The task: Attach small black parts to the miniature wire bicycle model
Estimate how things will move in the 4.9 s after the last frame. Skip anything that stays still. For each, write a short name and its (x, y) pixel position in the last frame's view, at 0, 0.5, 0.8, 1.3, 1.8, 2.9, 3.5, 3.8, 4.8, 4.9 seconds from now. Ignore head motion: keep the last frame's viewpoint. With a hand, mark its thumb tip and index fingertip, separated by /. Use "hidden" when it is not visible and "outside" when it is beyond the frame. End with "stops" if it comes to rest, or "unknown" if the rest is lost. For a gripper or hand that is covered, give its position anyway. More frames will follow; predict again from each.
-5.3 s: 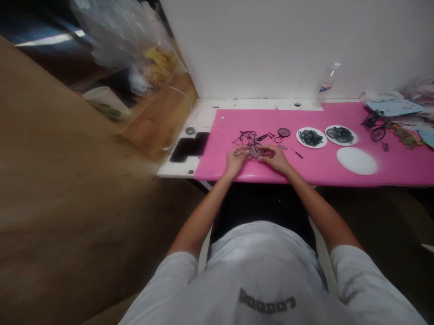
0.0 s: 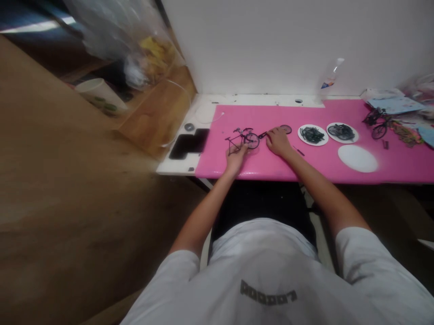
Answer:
miniature black wire bicycle: (243, 141) (242, 141) (243, 140) (243, 141) (243, 141) (247, 144) (249, 144) stops
left hand: (248, 143)/(246, 144) (248, 143)/(246, 145) (248, 143)/(245, 145) (248, 143)/(246, 145) (249, 143)/(247, 145) (252, 147)/(251, 147) (257, 151)/(254, 147) stops
right hand: (267, 137)/(266, 134) (270, 136)/(266, 135) (270, 135)/(267, 135) (277, 134)/(274, 132) (277, 138)/(271, 139) (259, 154)/(259, 150) (261, 151)/(261, 149) (261, 152)/(261, 150) (260, 153)/(268, 151) (260, 154)/(268, 151)

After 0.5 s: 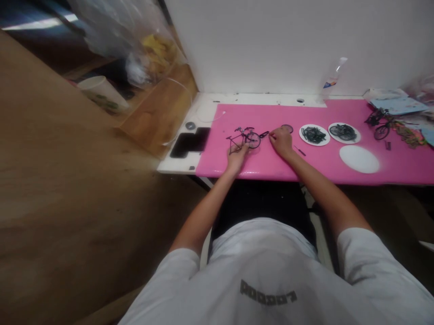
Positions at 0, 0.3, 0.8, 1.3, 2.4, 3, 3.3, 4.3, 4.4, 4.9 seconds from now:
miniature black wire bicycle: (243, 140) (243, 140) (244, 141) (244, 140) (248, 143) (250, 144) stops
left hand: (249, 142)/(247, 144) (249, 142)/(246, 144) (249, 142)/(247, 144) (250, 142)/(248, 144) (253, 147)/(252, 146) (258, 150)/(255, 147) stops
right hand: (271, 135)/(267, 134) (271, 135)/(268, 135) (278, 133)/(275, 132) (278, 138)/(273, 139) (260, 154)/(259, 150) (262, 151)/(262, 148) (261, 152)/(262, 150) (261, 153)/(269, 150) stops

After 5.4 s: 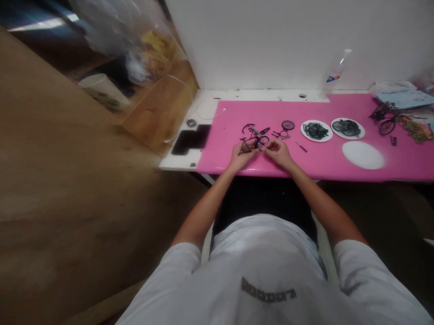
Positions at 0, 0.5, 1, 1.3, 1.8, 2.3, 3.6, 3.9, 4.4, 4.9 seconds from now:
right hand: (261, 148)/(268, 148) (261, 148)/(268, 147) (264, 144)/(271, 138) (264, 143)/(265, 141) (263, 144)/(265, 143) (263, 143)/(266, 142) (263, 145)/(266, 142) (267, 141)/(267, 140) (285, 143)/(280, 137) (282, 143)/(279, 139)

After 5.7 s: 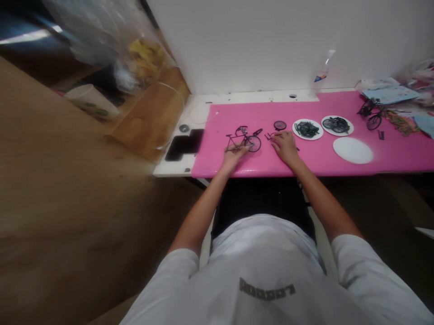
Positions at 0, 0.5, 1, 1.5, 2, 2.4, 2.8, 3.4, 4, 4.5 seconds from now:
right hand: (272, 142)/(269, 140) (272, 142)/(270, 140) (272, 142)/(270, 142) (275, 139)/(273, 139) (268, 137)/(263, 139) (260, 145)/(257, 146) (258, 147)/(256, 147) (258, 147)/(256, 148) stops

